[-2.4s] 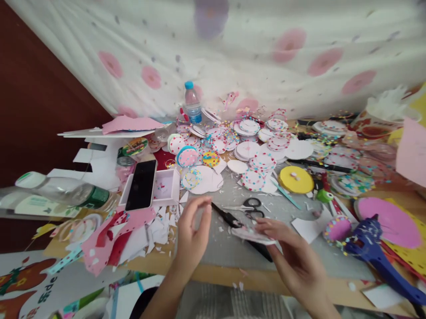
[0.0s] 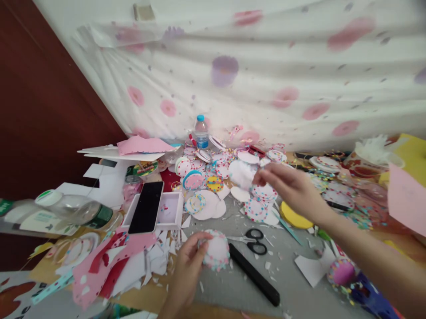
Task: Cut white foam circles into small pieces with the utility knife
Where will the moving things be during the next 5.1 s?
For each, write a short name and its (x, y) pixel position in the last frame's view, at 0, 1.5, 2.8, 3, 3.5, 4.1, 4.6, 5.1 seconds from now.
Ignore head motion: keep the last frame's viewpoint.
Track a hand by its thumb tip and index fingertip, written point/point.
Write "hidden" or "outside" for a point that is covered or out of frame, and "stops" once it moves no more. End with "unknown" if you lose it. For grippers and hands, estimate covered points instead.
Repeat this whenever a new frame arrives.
white foam circle with pink and teal trim: (215, 250) (227, 270) (206, 254) (208, 252) (211, 253) (217, 244) (216, 252) (206, 245)
white foam circle with blue star trim: (242, 175) (233, 278) (209, 256) (210, 255) (213, 255) (220, 247) (220, 255) (207, 242)
white foam circle with red hearts: hidden hidden hidden hidden hidden (271, 178) (228, 248) (223, 252)
small foam circle with yellow and blue trim: hidden hidden hidden hidden hidden (257, 191) (219, 238) (220, 247)
left hand: (211, 241)/(211, 238) (222, 275)/(226, 255) (196, 250)/(203, 247) (199, 248)/(205, 245) (202, 247)/(208, 245) (203, 233)/(218, 237) (211, 244)/(220, 233) (210, 253)/(217, 242)
right hand: (261, 172)/(257, 184) (244, 269)/(243, 258) (234, 161)/(235, 158) unknown

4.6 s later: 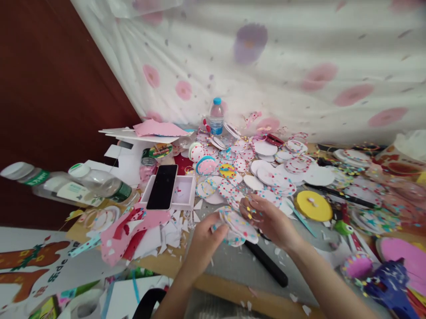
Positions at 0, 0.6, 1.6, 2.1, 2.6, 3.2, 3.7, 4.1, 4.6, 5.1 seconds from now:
white foam circle with pink and teal trim: (230, 230) (218, 225) (202, 228) (216, 235) (189, 222) (200, 230) (173, 223) (204, 231) (221, 239) (215, 235)
white foam circle with blue star trim: (232, 234) (218, 223) (204, 227) (217, 234) (190, 221) (201, 229) (174, 225) (205, 234) (224, 242) (218, 236)
white foam circle with red hearts: (244, 228) (237, 231) (229, 264) (240, 271) (245, 253) (280, 249) (288, 251) (235, 240) stops
small foam circle with yellow and blue trim: (233, 219) (233, 228) (218, 223) (233, 227) (205, 215) (217, 224) (176, 215) (208, 222) (233, 230) (291, 242)
left hand: (226, 223)/(233, 215) (223, 232)/(229, 223) (211, 243)/(214, 231) (228, 244)/(225, 235) (202, 228)/(200, 222) (211, 237)/(212, 230) (170, 223)/(166, 219) (199, 228)/(196, 222) (222, 236)/(226, 230) (214, 236)/(217, 226)
right hand: (249, 200)/(253, 210) (258, 239)/(257, 229) (243, 267)/(236, 258) (255, 263)/(243, 252) (257, 249)/(252, 244) (301, 257)/(292, 241) (297, 250)/(288, 237) (244, 236)/(237, 226) (278, 239)/(276, 228) (294, 233)/(293, 226)

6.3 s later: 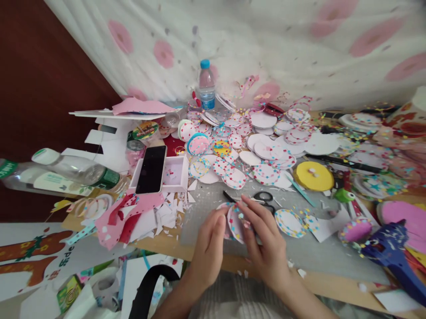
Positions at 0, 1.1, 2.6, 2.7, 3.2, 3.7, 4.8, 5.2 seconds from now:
black utility knife: (230, 198) (230, 198) (230, 198) (230, 198) (254, 220) (397, 272) (269, 223) (268, 218)
white foam circle with pink and teal trim: (225, 219) (234, 221) (334, 106) stops
white foam circle with blue star trim: (226, 220) (234, 216) (344, 104) stops
white foam circle with red hearts: (241, 222) (236, 227) (325, 109) stops
small foam circle with yellow and blue trim: (290, 222) (290, 222) (290, 222) (290, 222) (290, 222) (290, 222) (243, 232) (247, 236)
left hand: (223, 217)/(232, 209) (228, 229)/(224, 211) (200, 204)/(203, 209) (201, 205)/(205, 209) (238, 237)/(246, 238) (293, 260)/(293, 253) (244, 249)/(235, 224) (242, 247)/(241, 226)
right hand: (247, 224)/(239, 205) (245, 237)/(240, 206) (330, 75)/(337, 73) (353, 64)/(361, 62) (260, 232)/(255, 222) (384, 278)/(367, 258) (254, 237)/(261, 226) (254, 237)/(260, 223)

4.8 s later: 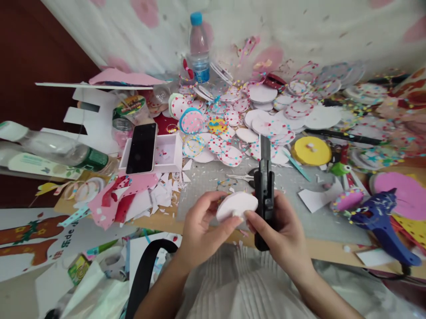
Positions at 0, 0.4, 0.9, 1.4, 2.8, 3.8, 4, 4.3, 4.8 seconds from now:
black utility knife: (264, 193) (263, 188) (259, 186) (259, 188) (262, 209) (245, 221) (244, 219) (248, 221) (242, 226)
small foam circle with yellow and blue trim: (237, 206) (241, 210) (236, 208) (233, 202) (210, 196) (214, 206) (216, 211) (214, 207) (215, 207)
left hand: (238, 219)/(229, 197) (235, 218)/(235, 198) (241, 212)/(227, 188) (226, 200)/(220, 183) (219, 204)/(213, 180) (217, 213)/(207, 191) (217, 216)/(212, 192) (210, 208)/(208, 190) (210, 211)/(207, 196)
right hand: (248, 209)/(255, 198) (248, 208)/(254, 195) (244, 207)/(251, 195) (243, 204)/(251, 195) (258, 218)/(256, 204) (252, 238)/(239, 219) (254, 234)/(245, 230) (253, 234)/(246, 237) (248, 237)/(243, 242)

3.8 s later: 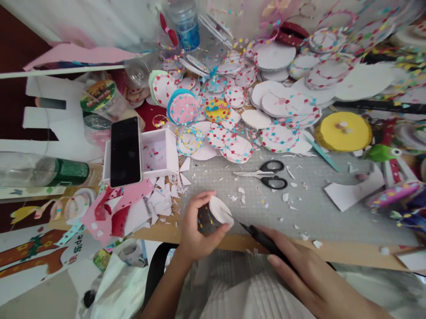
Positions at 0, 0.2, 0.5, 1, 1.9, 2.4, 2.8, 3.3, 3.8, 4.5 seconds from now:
black utility knife: (264, 240) (262, 236) (267, 239) (260, 243) (258, 237) (265, 235) (273, 243) (268, 243) (263, 236) (279, 240)
small foam circle with yellow and blue trim: (221, 211) (224, 216) (221, 211) (222, 212) (221, 212) (227, 213) (235, 216) (231, 216) (227, 214) (238, 217)
left hand: (226, 225)/(212, 199) (227, 230)/(217, 201) (217, 220)/(212, 199) (217, 224)/(212, 206) (218, 223)/(213, 206) (223, 223)/(218, 204) (236, 227)/(228, 202) (234, 230)/(224, 203) (231, 226)/(222, 200) (239, 226)/(234, 206)
right hand: (271, 254)/(254, 230) (274, 248)/(261, 241) (273, 250)/(262, 249) (266, 252)/(259, 253) (262, 245)/(261, 247) (273, 245)/(268, 249) (282, 251)/(277, 258) (275, 252)/(275, 259) (266, 242)/(268, 244) (288, 248)/(284, 259)

